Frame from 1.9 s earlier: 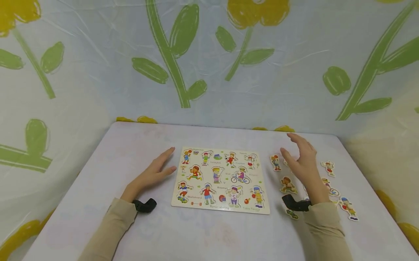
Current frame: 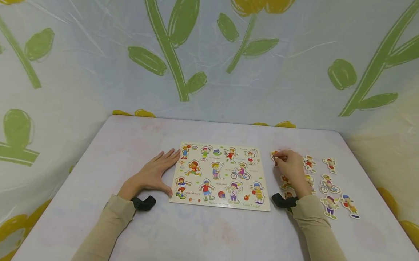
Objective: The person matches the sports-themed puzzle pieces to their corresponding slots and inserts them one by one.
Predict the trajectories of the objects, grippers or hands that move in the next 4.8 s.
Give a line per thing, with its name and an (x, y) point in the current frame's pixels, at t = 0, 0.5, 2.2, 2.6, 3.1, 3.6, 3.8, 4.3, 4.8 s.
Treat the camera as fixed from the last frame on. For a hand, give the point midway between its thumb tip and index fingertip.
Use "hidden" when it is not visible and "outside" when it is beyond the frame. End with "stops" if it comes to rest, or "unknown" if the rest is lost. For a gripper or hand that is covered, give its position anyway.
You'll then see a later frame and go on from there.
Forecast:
basketball player puzzle piece: (276, 158) (275, 154) (242, 135) (230, 132) (215, 131) (203, 131) (198, 132) (188, 141) (184, 152)
right hand: (283, 158) (282, 154) (248, 133) (235, 130) (220, 130) (208, 130) (204, 130) (193, 138) (190, 147)

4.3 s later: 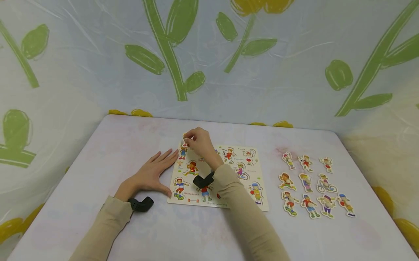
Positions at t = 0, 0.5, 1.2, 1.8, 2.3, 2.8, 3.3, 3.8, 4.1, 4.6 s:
basketball player puzzle piece: (187, 141) (182, 152) stops
right hand: (191, 138) (188, 147) (189, 150) (189, 151) (189, 151) (192, 145) (213, 141) (236, 139) (251, 137) (277, 137)

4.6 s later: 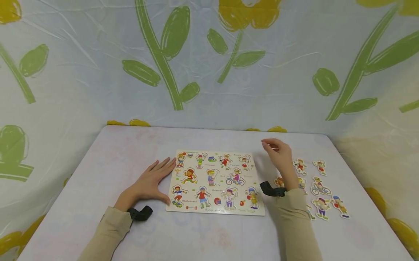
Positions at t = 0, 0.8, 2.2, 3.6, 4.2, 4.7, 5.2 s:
badminton player puzzle piece: (283, 164) (283, 164) (278, 160) (257, 151) (244, 148) (235, 146) (222, 148)
right hand: (270, 142) (293, 157) (285, 161) (262, 150) (250, 147) (240, 146) (228, 148)

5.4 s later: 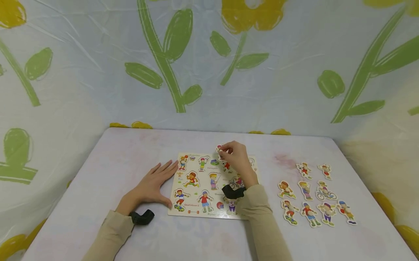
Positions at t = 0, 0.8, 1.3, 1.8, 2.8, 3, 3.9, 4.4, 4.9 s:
badminton player puzzle piece: (221, 152) (210, 157) (203, 163) stops
right hand: (227, 152) (215, 157) (209, 160) (207, 162) (207, 163) (207, 163) (229, 147) (250, 145) (274, 145)

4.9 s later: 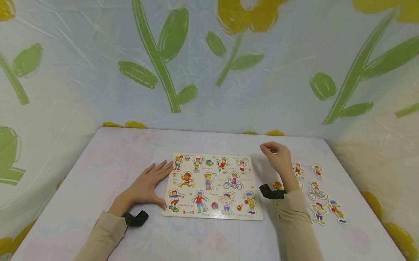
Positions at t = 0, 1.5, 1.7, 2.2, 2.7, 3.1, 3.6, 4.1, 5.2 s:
soccer player puzzle piece: (298, 170) (295, 170) (295, 169) (292, 167) (284, 164) (276, 163) (266, 161) (257, 160) (235, 161)
right hand: (268, 146) (304, 166) (303, 165) (300, 163) (292, 160) (284, 158) (275, 158) (265, 156) (241, 156)

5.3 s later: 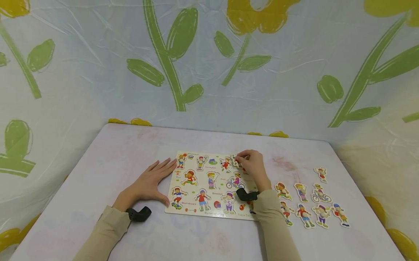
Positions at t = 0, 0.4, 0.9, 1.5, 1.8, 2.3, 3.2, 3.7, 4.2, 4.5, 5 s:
soccer player puzzle piece: (237, 161) (229, 162) (226, 164) stops
right hand: (243, 157) (237, 158) (233, 160) (231, 162) (231, 162) (231, 162) (243, 156) (261, 155) (277, 155) (290, 157) (311, 161)

